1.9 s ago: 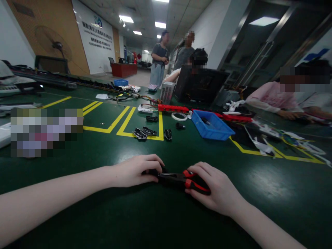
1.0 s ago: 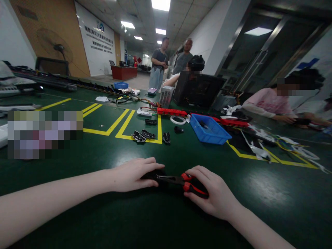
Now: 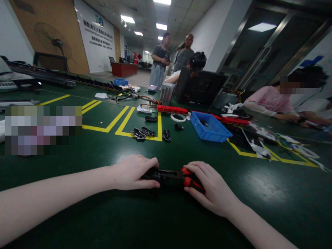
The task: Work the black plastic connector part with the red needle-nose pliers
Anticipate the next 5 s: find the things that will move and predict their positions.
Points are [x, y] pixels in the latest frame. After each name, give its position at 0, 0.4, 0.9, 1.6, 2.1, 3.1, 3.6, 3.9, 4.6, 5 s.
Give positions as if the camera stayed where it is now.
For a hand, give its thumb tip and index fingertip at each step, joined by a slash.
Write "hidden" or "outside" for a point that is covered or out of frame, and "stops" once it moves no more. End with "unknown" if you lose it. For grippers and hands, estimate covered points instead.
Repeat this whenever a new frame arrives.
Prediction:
red-handled needle-nose pliers: [182, 177] [181, 180] [182, 182] [181, 182] [183, 182] [182, 181] [182, 180] [181, 182] [183, 179] [186, 170]
right hand: [187, 185]/[184, 169] [186, 188]/[184, 171] [185, 191]/[184, 174] [186, 188]/[183, 172] [187, 190]/[185, 175] [188, 190]/[186, 174] [187, 189]/[185, 172] [186, 190]/[184, 175] [188, 186]/[185, 171] [189, 176]/[189, 164]

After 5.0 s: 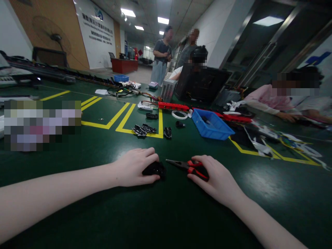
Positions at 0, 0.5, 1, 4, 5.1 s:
red-handled needle-nose pliers: [187, 167] [189, 165] [191, 164] [189, 161] [184, 178]
left hand: [159, 176]/[158, 165] [159, 176]/[161, 164] [158, 172]/[164, 161] [157, 172]/[165, 156] [194, 186]/[189, 177]
right hand: [190, 173]/[191, 161] [198, 172]/[197, 173] [197, 168]/[200, 167] [192, 161]/[196, 139] [184, 178]/[187, 156]

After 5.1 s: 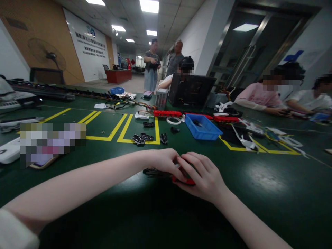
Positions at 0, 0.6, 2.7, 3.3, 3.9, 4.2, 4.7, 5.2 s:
red-handled needle-nose pliers: [177, 176] [178, 162] [178, 170] [175, 171] stops
black plastic connector part: [153, 173] [151, 165] [154, 164] [150, 169] [150, 166] stops
left hand: [185, 182]/[181, 176] [155, 169]/[158, 162] [144, 152]/[146, 147] [151, 173]/[157, 172] stops
right hand: [178, 177]/[178, 159] [181, 169]/[184, 154] [180, 175]/[180, 157] [178, 176]/[178, 161] [177, 178]/[179, 163] [177, 178]/[178, 164] [176, 180]/[178, 167] [176, 180]/[178, 167]

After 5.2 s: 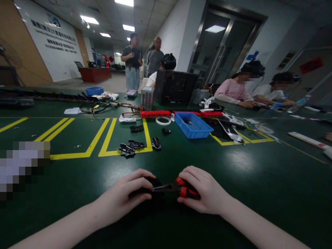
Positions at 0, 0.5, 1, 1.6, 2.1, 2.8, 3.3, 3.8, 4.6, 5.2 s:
right hand: [178, 198]/[178, 180] [178, 196]/[178, 177] [178, 195]/[178, 176] [179, 194]/[178, 178] [180, 193]/[179, 176] [178, 194]/[177, 175] [181, 187]/[177, 172] [181, 188]/[175, 174] [180, 192]/[174, 177] [178, 196]/[172, 180]

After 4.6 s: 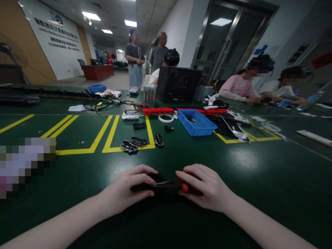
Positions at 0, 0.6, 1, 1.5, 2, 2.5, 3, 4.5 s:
red-handled needle-nose pliers: [178, 184] [177, 185] [178, 185] [178, 185] [178, 186] [178, 182] [177, 191] [168, 239]
black plastic connector part: [147, 184] [147, 185] [147, 185] [148, 185] [148, 186] [149, 186] [148, 187] [153, 187]
left hand: [151, 191]/[157, 187] [150, 193]/[154, 189] [152, 190]/[155, 190] [152, 189]/[156, 188] [152, 189]/[156, 188] [151, 189]/[155, 189] [147, 185]/[155, 182] [172, 240]/[177, 231]
right hand: [183, 189]/[177, 173] [181, 193]/[175, 176] [182, 194]/[177, 176] [181, 191]/[177, 174] [181, 191]/[177, 175] [182, 189]/[179, 172] [181, 198]/[178, 175] outside/[161, 212]

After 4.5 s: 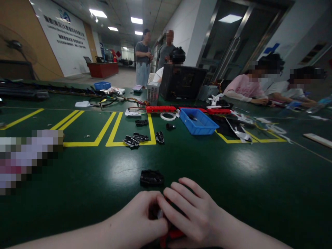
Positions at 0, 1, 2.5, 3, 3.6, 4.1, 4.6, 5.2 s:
red-handled needle-nose pliers: [164, 225] [179, 172] [176, 174] [176, 174] stops
left hand: [168, 226]/[173, 219] [150, 184]/[156, 176] [148, 180]/[160, 173] [149, 179]/[159, 173] [149, 179]/[161, 170] [150, 177]/[161, 170] [150, 177]/[161, 170] [149, 178]/[157, 177]
right hand: [162, 246]/[159, 200] [182, 177]/[185, 158] [178, 181]/[180, 163] [178, 181]/[182, 166] [180, 180]/[183, 165] [180, 180]/[184, 165] [183, 179]/[185, 162] [181, 180]/[185, 161]

